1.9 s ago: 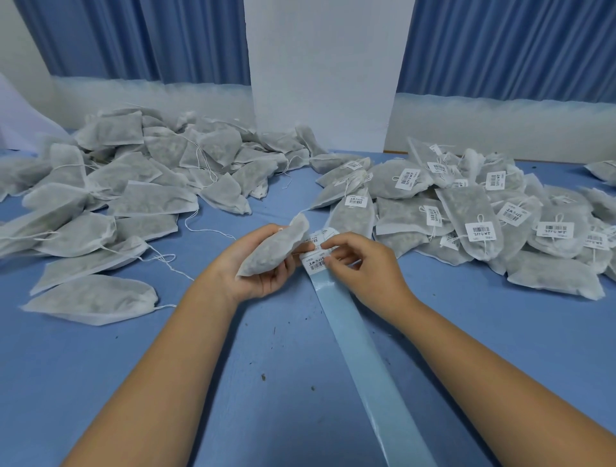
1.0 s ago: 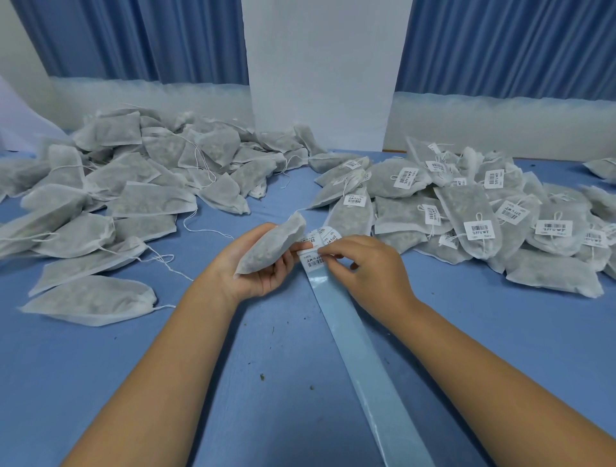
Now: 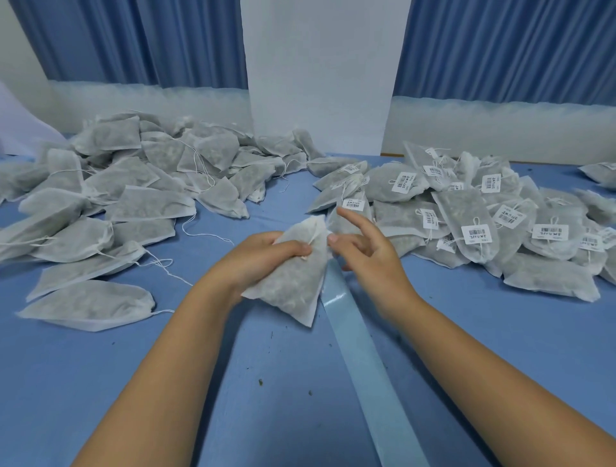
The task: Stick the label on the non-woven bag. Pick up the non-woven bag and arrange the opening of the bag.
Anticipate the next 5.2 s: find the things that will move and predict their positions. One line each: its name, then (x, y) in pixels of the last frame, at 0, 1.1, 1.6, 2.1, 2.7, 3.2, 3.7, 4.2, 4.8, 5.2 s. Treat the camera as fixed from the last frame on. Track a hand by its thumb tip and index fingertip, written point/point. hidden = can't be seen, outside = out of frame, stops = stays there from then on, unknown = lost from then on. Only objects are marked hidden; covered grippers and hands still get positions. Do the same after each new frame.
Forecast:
white filled non-woven bag: (294, 272) (301, 269) (312, 274) (316, 268) (320, 238) (365, 227) (365, 215) stops
white filled non-woven bag: (151, 204) (151, 204) (151, 204) (151, 204) (151, 204) (151, 204) (151, 204) (151, 204) (149, 212) (233, 243)
white barcode label: (331, 241) (317, 242) (322, 247) (323, 240) (318, 213) (370, 213) (369, 211) stops
left hand: (309, 248)/(310, 252) (309, 255)/(308, 252) (325, 263)/(324, 254) (315, 234)/(325, 237) (298, 214)/(310, 232) (286, 229)/(294, 229) (272, 244)/(278, 252) (212, 243)/(219, 257) (224, 226)/(221, 205) (280, 228)/(279, 235)
right hand: (326, 237)/(333, 208) (328, 235)/(324, 239) (324, 243)/(328, 240) (329, 235)/(328, 235) (329, 237)/(344, 217) (357, 246)/(365, 226) (344, 221)/(337, 213) (219, 236)/(228, 235) (228, 201)/(221, 210) (322, 189)/(317, 191)

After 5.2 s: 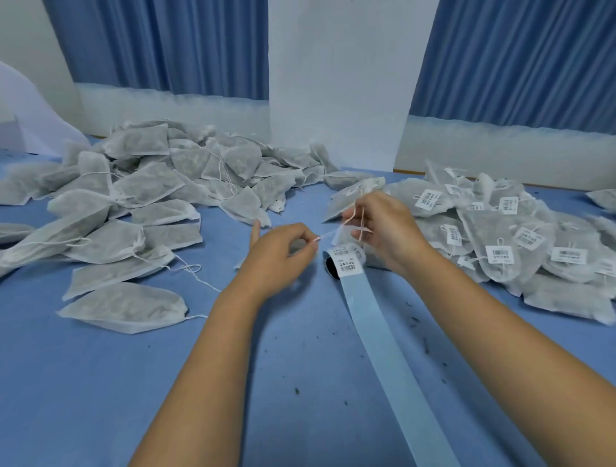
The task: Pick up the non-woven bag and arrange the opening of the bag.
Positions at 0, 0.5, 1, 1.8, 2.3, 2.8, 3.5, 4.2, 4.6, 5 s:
white filled non-woven bag: (269, 252) (295, 260) (307, 265) (329, 275) (323, 294) (319, 286) (320, 288) (320, 291) stops
left hand: (314, 239)/(314, 247) (339, 249)/(340, 253) (350, 263)/(357, 265) (349, 248)/(367, 248) (355, 273)/(359, 284) (341, 257)/(352, 269) (343, 261)/(350, 272) (343, 261)/(341, 272) (343, 265)/(340, 275) (335, 257)/(345, 269)
right hand: (356, 204)/(352, 206) (346, 258)/(336, 249) (361, 262)/(357, 271) (360, 252)/(353, 252) (359, 249)/(356, 252) (365, 252)/(362, 249) (346, 269)/(344, 270) (342, 272)/(338, 254) (347, 270)/(345, 276) (346, 269)/(344, 262)

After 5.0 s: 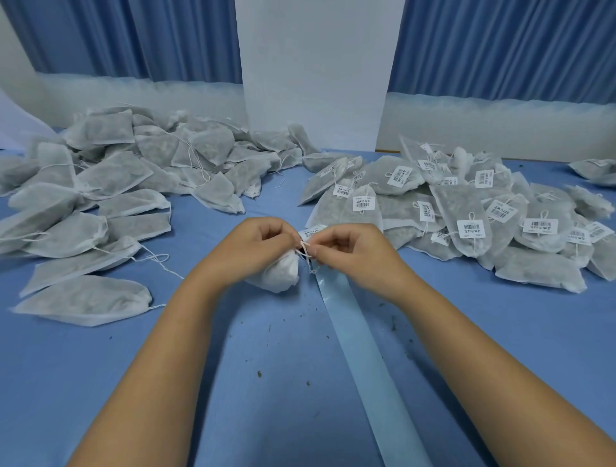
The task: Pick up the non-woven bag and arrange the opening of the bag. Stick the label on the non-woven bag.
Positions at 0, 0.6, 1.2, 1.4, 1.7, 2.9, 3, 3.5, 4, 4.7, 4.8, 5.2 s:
white filled non-woven bag: (275, 272) (277, 272) (277, 277) (278, 277) (283, 281) (302, 279) (307, 273) (301, 287) (280, 235) (280, 249) (272, 254) (273, 255)
left hand: (297, 238)/(304, 250) (299, 238)/(310, 251) (320, 253)/(308, 250) (316, 248)/(310, 257) (308, 251)/(305, 258) (338, 259)/(330, 262) (332, 273)/(325, 260) (338, 292)/(307, 263) (259, 200)/(267, 215) (291, 227)/(285, 234) (282, 232)/(275, 238) (286, 230)/(300, 236)
right hand: (308, 250)/(304, 244) (317, 248)/(306, 244) (314, 236)/(309, 235) (315, 233)/(313, 232) (321, 229)/(318, 232) (353, 210)/(353, 215) (360, 205)/(359, 210) (361, 198)/(360, 201) (325, 216)/(323, 215) (327, 233)/(324, 222) (333, 239)/(339, 232) (320, 256)/(323, 244)

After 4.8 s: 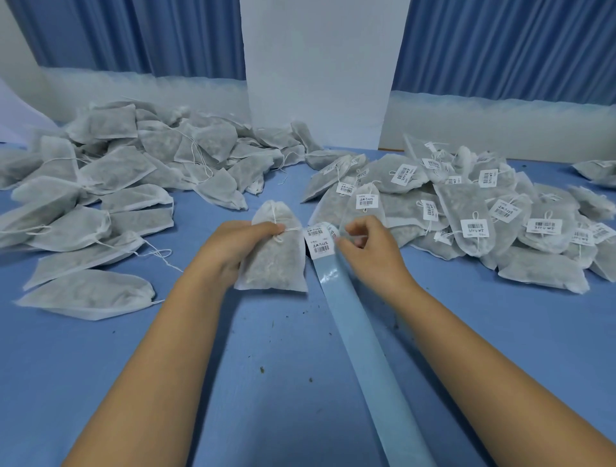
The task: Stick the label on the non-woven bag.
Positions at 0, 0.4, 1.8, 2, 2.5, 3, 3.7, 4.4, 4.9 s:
white filled non-woven bag: (275, 250) (276, 251) (280, 267) (280, 274) (281, 285) (282, 302) (284, 299) (283, 303) (281, 304)
white barcode label: (321, 247) (311, 250) hidden hidden hidden hidden hidden (326, 242) (331, 238)
left hand: (285, 229)/(278, 234) (290, 227)/(303, 233) (296, 245)/(314, 252) (294, 253)/(309, 260) (295, 263)/(314, 256) (310, 289)/(332, 270) (307, 283)/(337, 263) (307, 288)/(332, 269) (307, 288)/(330, 271)
right hand: (336, 236)/(342, 230) (323, 253)/(326, 241) (322, 245)/(316, 241) (321, 240)/(316, 245) (323, 239)/(316, 242) (323, 254)/(318, 249) (327, 252)/(322, 248) (335, 239)/(331, 240) (341, 230)/(338, 233)

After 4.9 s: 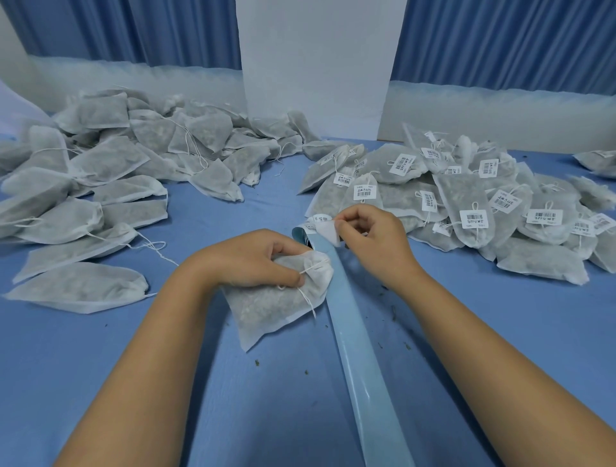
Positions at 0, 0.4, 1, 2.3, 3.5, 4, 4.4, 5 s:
white filled non-woven bag: (276, 297) (276, 284) (275, 283) (278, 239) (313, 242) (307, 243) (307, 243) (311, 234)
white barcode label: (327, 229) (328, 229) (337, 223) (356, 203) hidden (316, 219) (307, 220) (308, 218)
left hand: (303, 280)/(326, 264) (299, 264)/(322, 228) (302, 267)/(321, 233) (293, 212)/(287, 220) (320, 240)/(317, 226) (322, 240)/(316, 223) (320, 235)/(317, 222) (306, 225)/(317, 221)
right hand: (337, 222)/(335, 225) (335, 222)/(332, 225) (353, 218)/(348, 218) (360, 190)/(356, 191) (354, 199)/(352, 198) (328, 216)/(326, 219) (312, 225)/(308, 229) (324, 208)/(333, 198)

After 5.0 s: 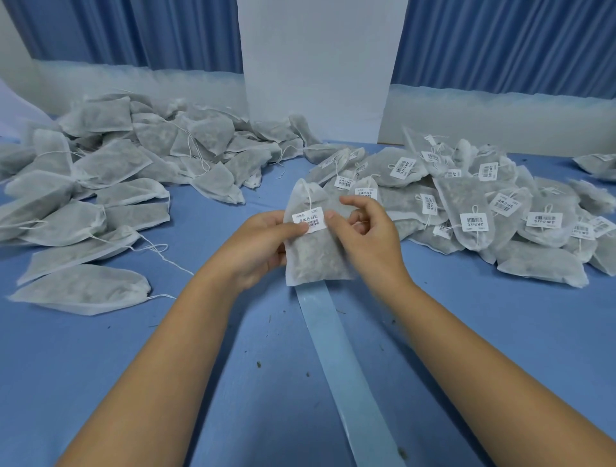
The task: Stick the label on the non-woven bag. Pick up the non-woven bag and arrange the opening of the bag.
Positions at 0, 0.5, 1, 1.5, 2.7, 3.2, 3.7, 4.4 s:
white filled non-woven bag: (315, 238) (317, 246) (325, 227) (356, 214) (349, 201) stops
white filled non-woven bag: (68, 223) (68, 223) (68, 223) (68, 223) (68, 223) (68, 223) (138, 211) (221, 231)
white barcode label: (309, 221) (317, 231) (316, 213) (356, 208) (354, 203) stops
left hand: (307, 228)/(319, 224) (311, 215)/(324, 226) (298, 202)/(310, 214) (274, 211)/(283, 208) (224, 215)/(222, 215) unknown
right hand: (326, 211)/(334, 201) (319, 212)/(321, 222) (332, 219)/(345, 202) (351, 243)/(359, 214) (164, 218)/(174, 221) (125, 258)/(135, 250) (186, 147)/(183, 153) (277, 165)/(278, 173)

